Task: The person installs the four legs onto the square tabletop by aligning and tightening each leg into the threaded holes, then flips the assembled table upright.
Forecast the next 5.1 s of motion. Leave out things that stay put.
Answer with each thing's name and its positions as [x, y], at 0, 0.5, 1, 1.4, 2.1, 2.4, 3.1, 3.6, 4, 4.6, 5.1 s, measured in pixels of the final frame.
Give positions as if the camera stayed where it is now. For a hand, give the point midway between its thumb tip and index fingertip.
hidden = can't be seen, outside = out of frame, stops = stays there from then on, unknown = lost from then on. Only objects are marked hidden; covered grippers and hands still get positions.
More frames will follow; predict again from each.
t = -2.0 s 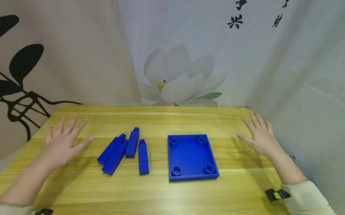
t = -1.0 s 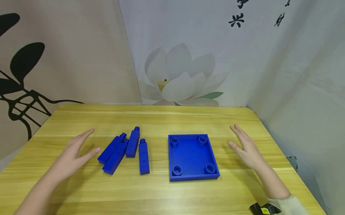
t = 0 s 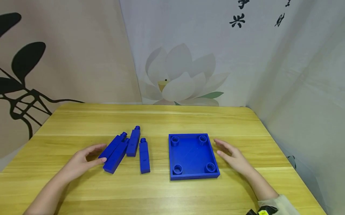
blue plastic table leg: [112, 148] [112, 148] [112, 147] [112, 147] [110, 145] [109, 144] [104, 135] [116, 133] [127, 134] [138, 128] [151, 124]
left hand: [103, 151] [104, 152] [104, 152] [105, 152] [101, 152] [98, 148] [92, 141] [103, 137] [117, 132] [129, 122] [144, 117]
right hand: [213, 145] [210, 149] stops

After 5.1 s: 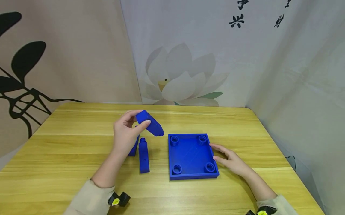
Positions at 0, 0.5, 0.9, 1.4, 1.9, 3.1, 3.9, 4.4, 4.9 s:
blue plastic table leg: [150, 124] [164, 123] [171, 122] [174, 124] [175, 127] stops
left hand: [144, 116] [160, 113] [168, 113] [172, 114] [174, 117] [175, 121] stops

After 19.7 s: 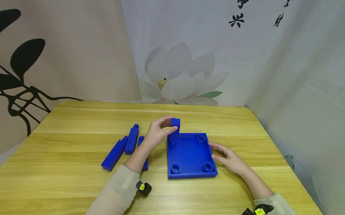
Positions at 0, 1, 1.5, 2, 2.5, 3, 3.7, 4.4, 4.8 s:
blue plastic table leg: [175, 130] [175, 130] [175, 130] [175, 130] [175, 130] [175, 130] [179, 128] [184, 127] [190, 124]
left hand: [173, 122] [167, 126] [168, 141] [170, 156] [170, 161] [170, 162] [170, 158] [172, 158] [171, 153]
right hand: [207, 149] [207, 149] [207, 149] [207, 149] [207, 149] [207, 149] [209, 147] [212, 148] [217, 147]

